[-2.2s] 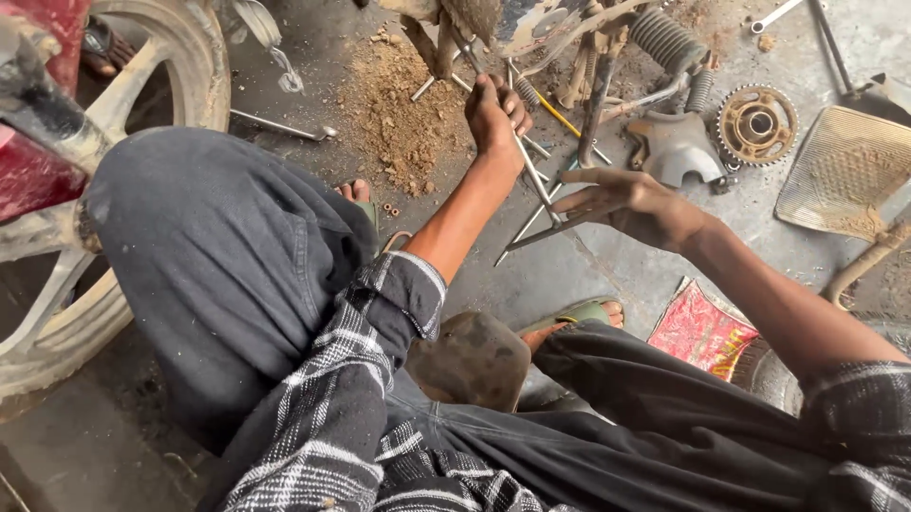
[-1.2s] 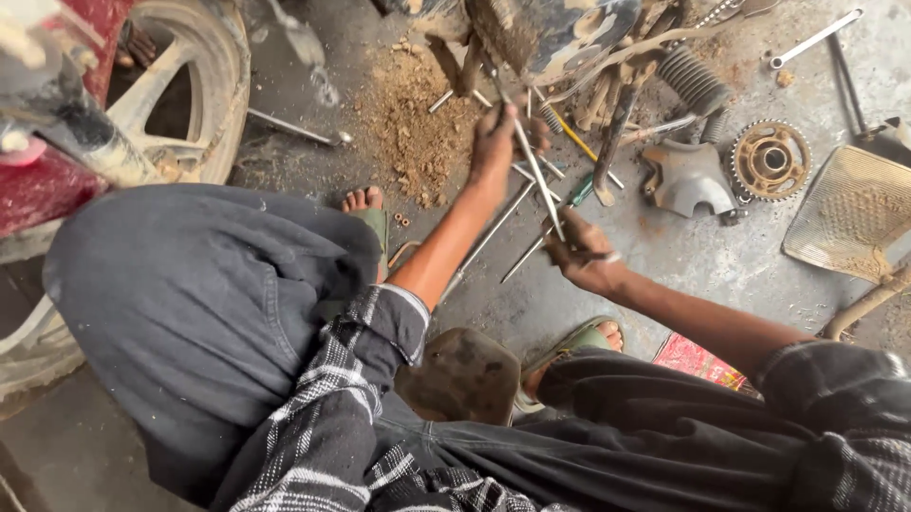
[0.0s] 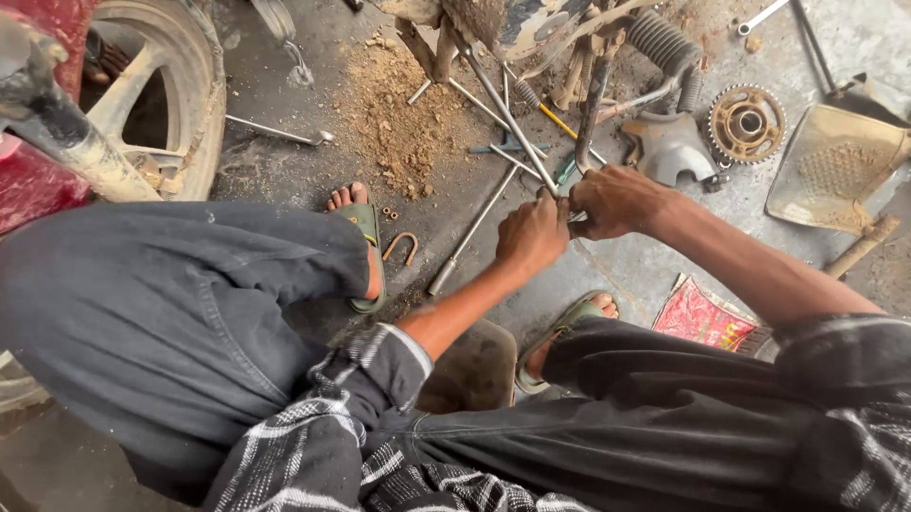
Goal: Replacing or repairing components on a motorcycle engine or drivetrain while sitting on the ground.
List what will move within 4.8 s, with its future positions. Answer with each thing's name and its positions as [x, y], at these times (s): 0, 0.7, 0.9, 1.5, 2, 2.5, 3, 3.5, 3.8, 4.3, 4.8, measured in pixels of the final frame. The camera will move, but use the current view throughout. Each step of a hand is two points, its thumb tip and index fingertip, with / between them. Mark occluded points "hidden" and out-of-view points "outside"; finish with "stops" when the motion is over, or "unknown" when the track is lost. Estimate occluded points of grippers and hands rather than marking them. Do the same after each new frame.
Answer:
steel T-handle socket wrench: [515, 131] [523, 155] [523, 153] [522, 143] [516, 146] [509, 148] [511, 143] [520, 136] [521, 140] [525, 138] [530, 135]
left hand: [566, 203]/[554, 217] [518, 186]/[544, 207] [518, 190]/[546, 206] [504, 124]/[542, 137] [496, 116]/[526, 126] [488, 116]/[520, 124] [488, 109]/[523, 121] [501, 104]/[533, 112] [500, 106]/[533, 113] [554, 148]/[567, 173] [568, 176]/[572, 197]
right hand: [566, 234]/[589, 225] [589, 216]/[570, 201] [615, 218]/[544, 221] [546, 238]/[571, 203] [576, 216]/[556, 289] [570, 203]/[528, 236] [578, 190]/[540, 231] [567, 195]/[512, 196] [576, 193]/[525, 216] [548, 211]/[570, 185] [665, 108]/[638, 118]

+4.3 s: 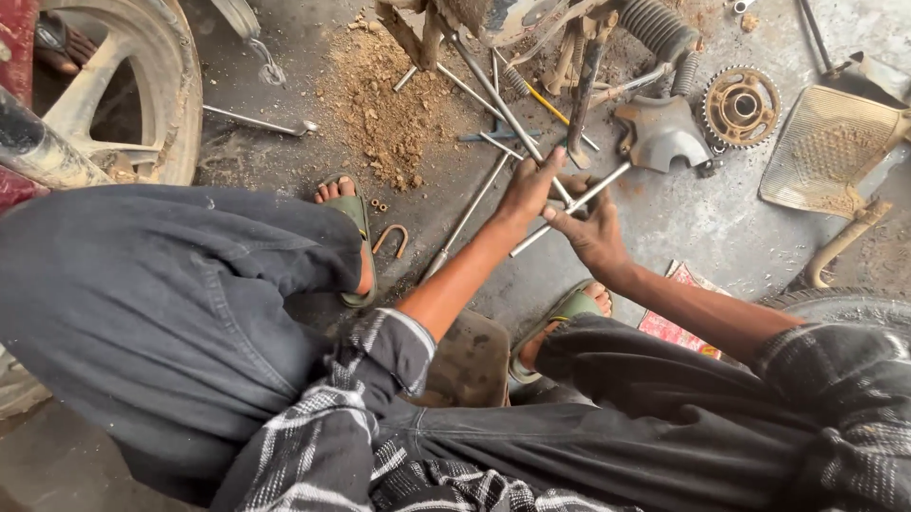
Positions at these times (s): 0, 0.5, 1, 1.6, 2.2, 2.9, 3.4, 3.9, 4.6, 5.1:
steel T-handle socket wrench: [521, 134] [526, 131] [511, 132] [500, 125] [507, 133] [515, 140] [511, 122] [499, 146] [509, 149] [528, 142]
left hand: [552, 144]/[566, 170] [567, 175]/[571, 195] [538, 125]/[569, 153] [520, 122]/[550, 142] [520, 118]/[538, 130] [516, 116]/[539, 121] [527, 113]/[545, 113] [470, 71]/[492, 71] [455, 76]/[482, 76] [439, 39]/[460, 43]
right hand: [547, 212]/[569, 183] [672, 102]/[642, 113] [605, 204]/[599, 194] [570, 180]/[566, 174] [548, 217]/[559, 170] [534, 242]/[565, 206] [543, 240]/[579, 198] [518, 254]/[505, 221] [526, 237]/[564, 227] [566, 209]/[567, 208]

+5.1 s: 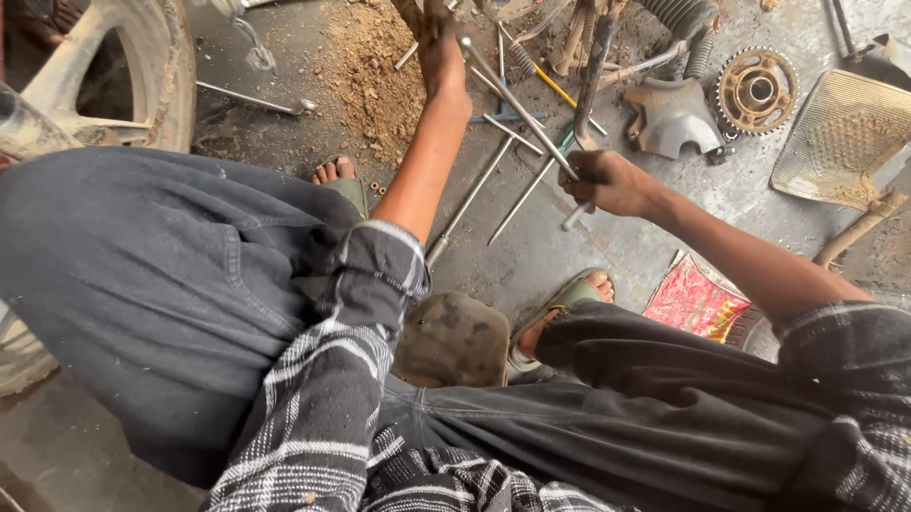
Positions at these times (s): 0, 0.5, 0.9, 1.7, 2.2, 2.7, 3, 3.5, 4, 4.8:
steel T-handle socket wrench: [530, 122] [533, 176] [540, 167] [542, 189] [563, 198] [572, 192] [644, 197] stops
muddy U-shaped metal bracket: [416, 20] [411, 14] [413, 23] [410, 34] [396, 65] [447, 108] [515, 137] [534, 119] [541, 122] [408, 124]
long threaded bolt: hidden hidden hidden [456, 34] [428, 78] [478, 162] [513, 128] [565, 141] [573, 149] [624, 98]
left hand: [440, 12]/[462, 17] outside outside [440, 10]/[432, 27] [431, 70]/[427, 77] [472, 119]/[461, 104] [524, 129]/[522, 128] [540, 132]/[541, 121] [540, 134]/[534, 132] [556, 104]/[564, 79]
right hand: [567, 192]/[568, 191] [578, 214]/[578, 217] [584, 204]/[585, 210] [584, 210]/[593, 214] [627, 212]/[614, 209] [640, 203]/[622, 199] [595, 196]/[593, 183] [580, 170]/[578, 178] [589, 170]/[600, 159] [682, 103]/[666, 133]

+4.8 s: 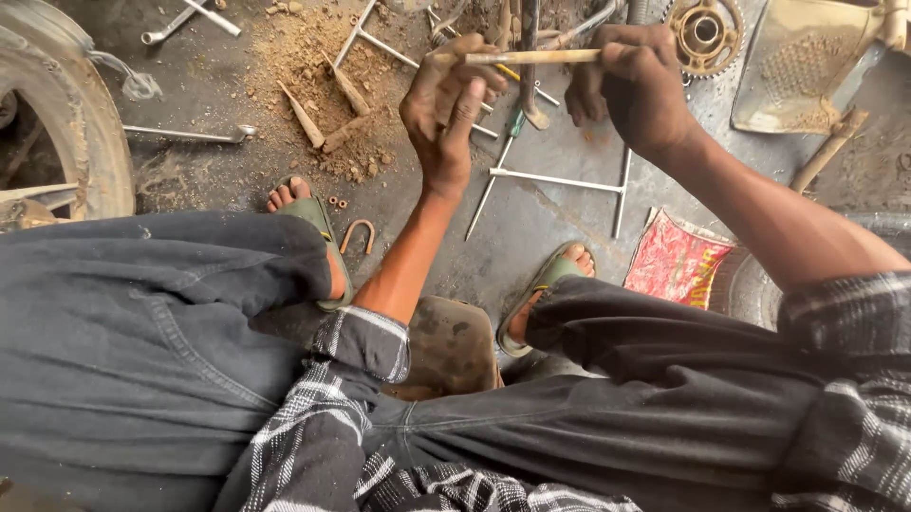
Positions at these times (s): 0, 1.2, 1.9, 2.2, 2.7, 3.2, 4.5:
long threaded bolt: [548, 57] [576, 86] [624, 100] [641, 208] [712, 201] [717, 203] [740, 193]
left hand: [478, 77]/[480, 47] [521, 92]/[513, 76] [628, 73]/[610, 65] [624, 183]/[617, 157] [679, 191]/[701, 152] [674, 193]/[695, 152] [655, 164]/[689, 135]
right hand: [611, 51]/[602, 85] [642, 93]/[633, 123] [632, 131]/[611, 142] [642, 243]/[645, 267] [708, 223]/[712, 224] [695, 219]/[717, 207] [733, 204]/[759, 190]

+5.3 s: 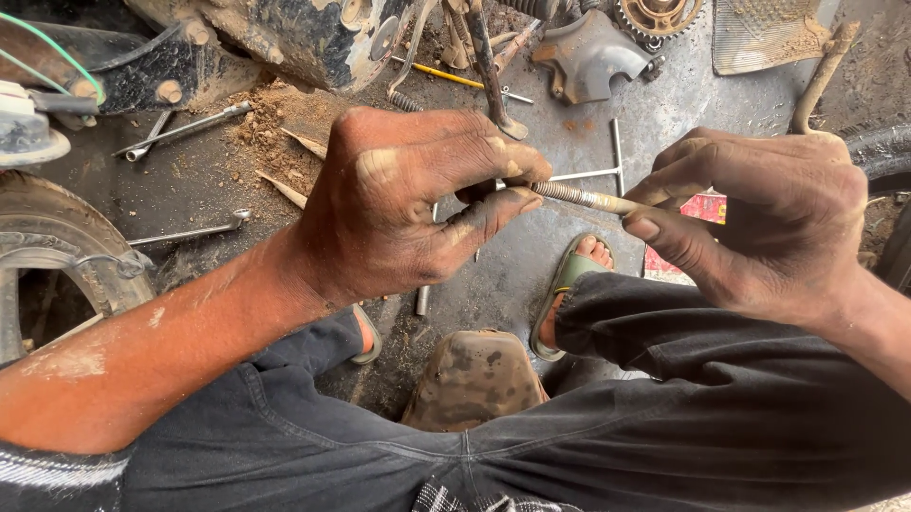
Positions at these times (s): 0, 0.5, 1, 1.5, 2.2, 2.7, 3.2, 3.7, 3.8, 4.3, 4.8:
long threaded bolt: [623, 208] [627, 207] [628, 203] [625, 203] [622, 203] [623, 205] [622, 208] [616, 209] [616, 209] [616, 213] [601, 213]
left hand: [534, 207]/[536, 172] [534, 211]/[541, 179] [538, 211]/[546, 175] [543, 211]/[546, 177] [543, 210]/[545, 177] [543, 212]/[550, 177] [545, 215]/[547, 183] [545, 215]/[547, 179] [551, 224]/[551, 184] [545, 229]/[542, 197] [544, 225]/[540, 185]
right hand: [628, 212]/[648, 204] [628, 216]/[652, 197] [627, 208]/[638, 194] [619, 213]/[634, 199] [614, 214]/[626, 204] [616, 217]/[621, 209] [606, 230]/[619, 211] [604, 232]/[615, 238] [603, 233]/[612, 236] [595, 234]/[612, 216] [607, 223]/[592, 248]

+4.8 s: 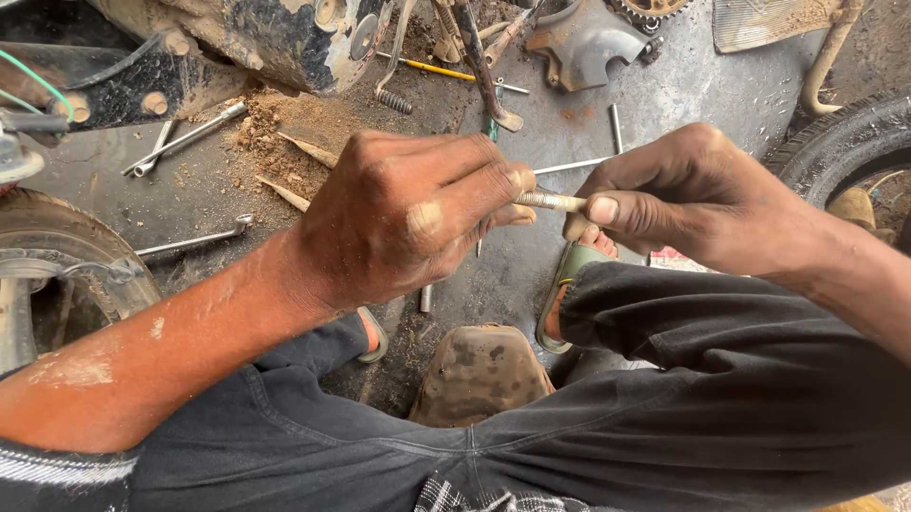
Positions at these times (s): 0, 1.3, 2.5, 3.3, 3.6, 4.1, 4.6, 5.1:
long threaded bolt: [587, 206] [594, 199] [601, 207] [610, 222] [591, 246] [575, 260] [570, 249] [564, 287]
left hand: [529, 221]/[522, 181] [531, 220]/[504, 199] [535, 232]/[514, 206] [542, 315]/[588, 154] [551, 251]/[585, 148] [558, 207]/[596, 135] [566, 342]/[636, 130] [562, 224]/[601, 133]
right hand: [594, 217]/[583, 242] [583, 215]/[601, 216] [581, 228]/[594, 216] [600, 245]/[596, 217] [586, 274]/[579, 243] [578, 286]/[574, 262] [575, 274]/[574, 248] [580, 298]/[574, 276]

